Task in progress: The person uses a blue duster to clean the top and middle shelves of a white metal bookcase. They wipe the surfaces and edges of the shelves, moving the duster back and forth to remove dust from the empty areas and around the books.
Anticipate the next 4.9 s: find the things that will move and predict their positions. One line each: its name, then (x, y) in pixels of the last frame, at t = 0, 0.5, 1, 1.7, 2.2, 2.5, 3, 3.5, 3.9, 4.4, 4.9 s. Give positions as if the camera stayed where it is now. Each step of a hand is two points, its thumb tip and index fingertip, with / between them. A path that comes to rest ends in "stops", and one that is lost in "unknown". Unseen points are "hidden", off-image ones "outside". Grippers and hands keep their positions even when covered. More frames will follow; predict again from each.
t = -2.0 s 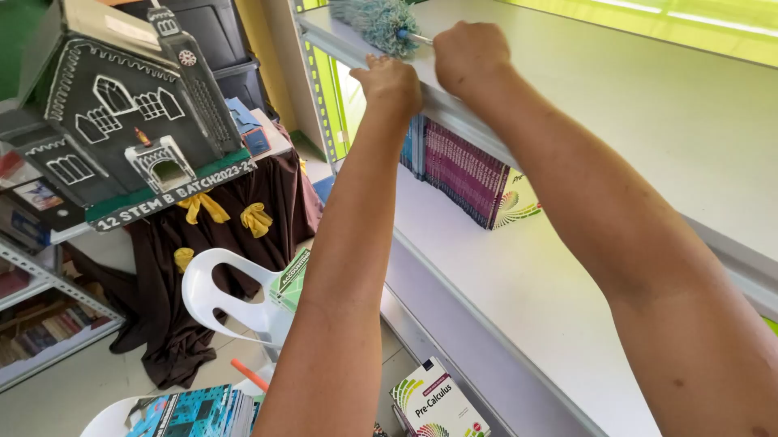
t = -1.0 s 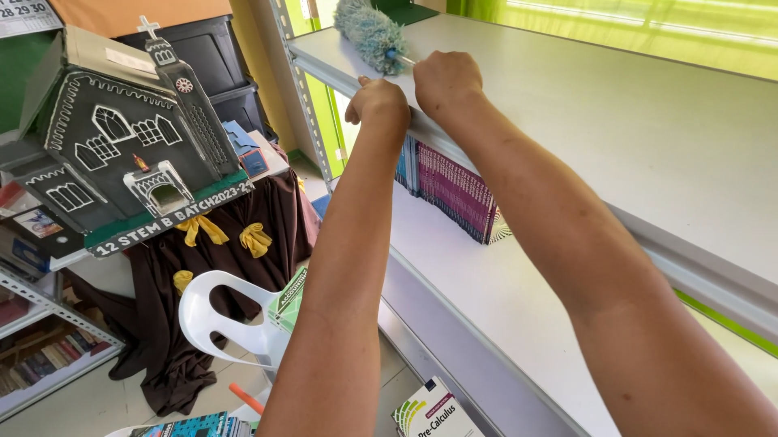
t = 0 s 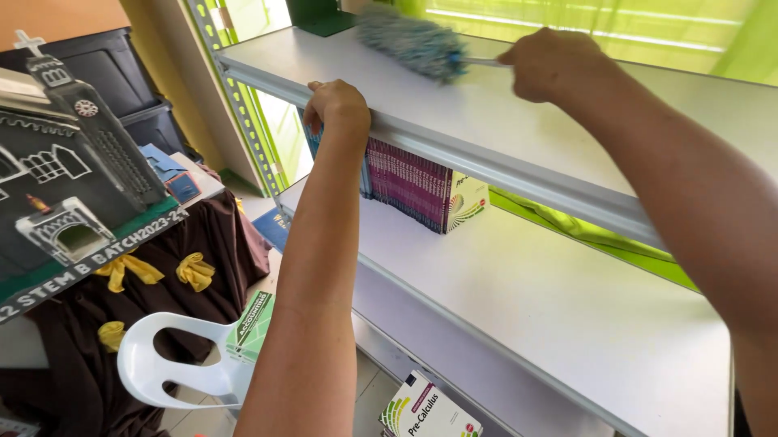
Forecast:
blue fluffy duster: (432, 53) (444, 50) (437, 65) (497, 95) (640, 142) (720, 212) outside outside outside outside outside
left hand: (347, 118)/(327, 99) (354, 124)/(333, 102) (361, 115)/(352, 102) (477, 182)/(447, 144) (554, 149)/(527, 130) (632, 195)/(630, 158) outside outside outside outside outside
right hand: (535, 77)/(498, 62) (510, 89)/(508, 90) (489, 119)/(493, 127) (554, 165)/(553, 168) (712, 246)/(706, 249) outside outside outside outside outside outside

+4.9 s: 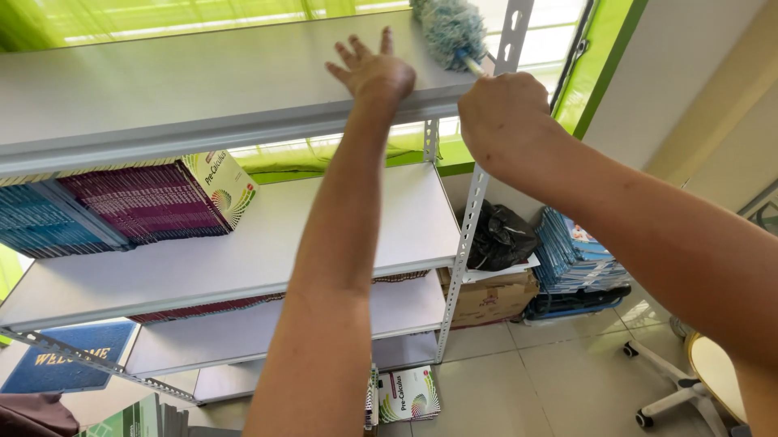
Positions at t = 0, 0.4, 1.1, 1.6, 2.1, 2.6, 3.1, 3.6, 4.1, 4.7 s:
blue fluffy duster: (455, 36) (390, 45) (301, 56) (269, 53) (297, 56) (244, 98) (225, 78) (72, 103) (86, 105) (185, 113)
left hand: (397, 72)/(380, 23) (263, 75)/(228, 55) (271, 86)/(232, 51) (267, 83)/(222, 48) (255, 83)/(220, 47) (184, 66)/(134, 56) (162, 62)/(115, 60) (157, 68)/(104, 66) (168, 87)/(152, 104) (155, 88)/(143, 88)
right hand: (484, 122)/(498, 119) (471, 95)/(481, 100) (373, 103)/(366, 83) (375, 76)/(385, 61) (396, 54)/(371, 45) (353, 89)/(337, 88) (333, 70)/(301, 63) (224, 115)/(226, 118) (229, 106)/(212, 115) (196, 83)/(193, 90)

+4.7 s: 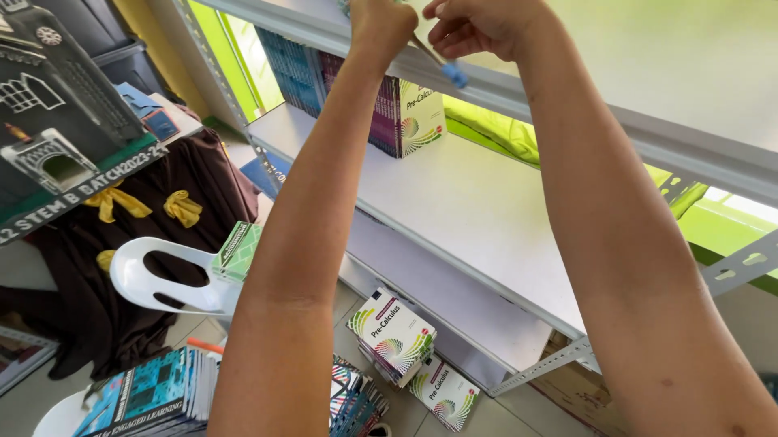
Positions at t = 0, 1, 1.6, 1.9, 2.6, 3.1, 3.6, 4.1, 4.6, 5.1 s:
blue fluffy duster: (413, 40) (434, 31) (415, 25) (422, 24) (443, 36) (333, 9) outside outside (314, 3) outside
left hand: (405, 6)/(398, 2) (422, 87)/(418, 82) (354, 75)/(374, 44) (362, 75)/(379, 50) (362, 78)/(385, 61) (295, 64)/(300, 63) (277, 49)/(278, 48) (233, 47)/(234, 43) (246, 46)/(260, 35) (295, 36)/(295, 30)
right hand: (433, 17)/(427, 22) (451, 30)/(454, 30) (478, 12)/(490, 3) (476, 16)/(490, 11) (481, 3)/outside (466, 12)/(492, 9) (377, 15)/(403, 19) (347, 19)/(376, 27) (366, 29)/(385, 26) (438, 39)/(439, 43)

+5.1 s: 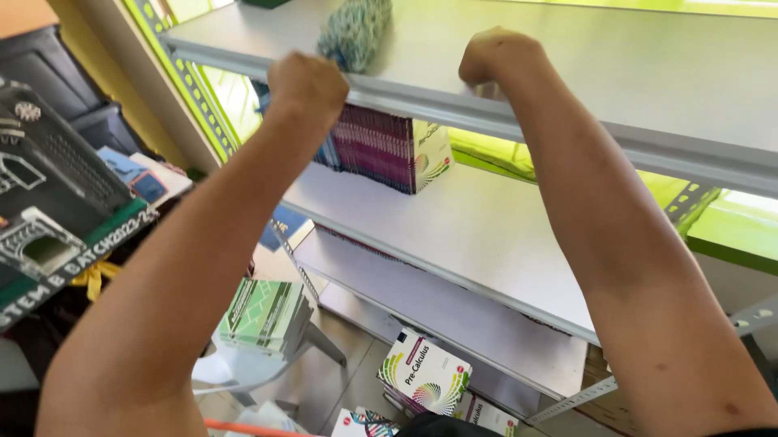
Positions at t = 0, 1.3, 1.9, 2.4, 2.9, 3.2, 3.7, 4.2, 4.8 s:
blue fluffy duster: (351, 39) (669, 126) outside outside outside outside outside outside outside
left hand: (319, 101)/(317, 95) (523, 151)/(551, 137) (725, 217)/(708, 206) (728, 237)/(724, 230) (707, 229)/(699, 219) (684, 236)/(699, 209) (674, 291)/(692, 229) (726, 353)/(694, 334) outside

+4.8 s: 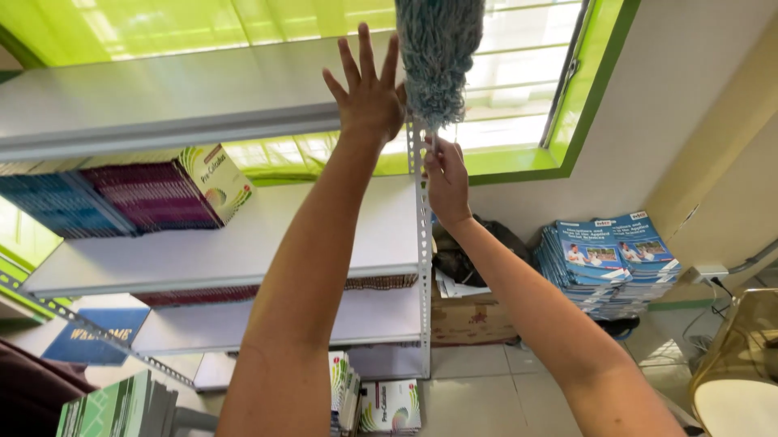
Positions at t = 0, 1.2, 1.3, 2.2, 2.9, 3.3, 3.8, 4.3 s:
blue fluffy duster: (435, 75) (435, 17) (451, 14) (499, 3) (454, 19) (453, 19) (450, 81) (465, 104)
left hand: (403, 82)/(393, 39) (428, 85)/(405, 70) (429, 84)/(408, 69) (433, 82)/(414, 73) (433, 83)/(418, 74) (437, 74)/(418, 60) (440, 60)/(467, 19) (438, 91)/(454, 53)
right hand: (427, 152)/(426, 142) (445, 86)/(433, 109) (456, 93)/(441, 115) (476, 67)/(463, 93) (463, 71)/(453, 95) (465, 67)/(453, 85) (451, 143)/(444, 162) (457, 189)/(451, 204)

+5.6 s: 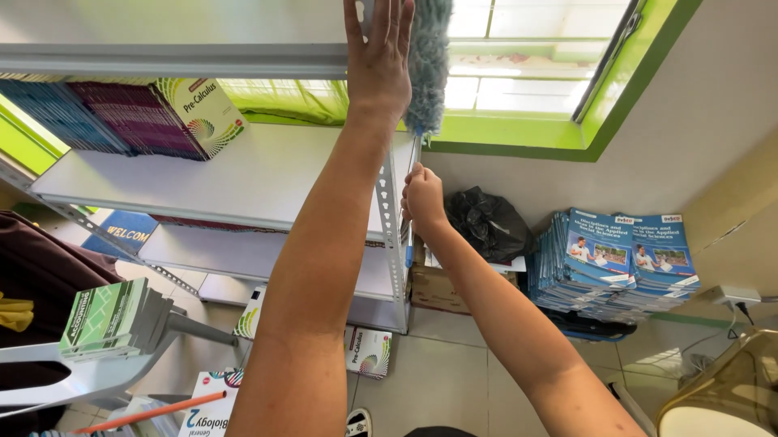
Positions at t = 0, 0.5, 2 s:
blue fluffy duster: (427, 91) (431, 93) (405, 224)
left hand: (386, 54)/outside (387, 54)/outside (406, 126)/(418, 101)
right hand: (415, 165)/(407, 182) (416, 175)/(410, 192) (402, 304)/(397, 321)

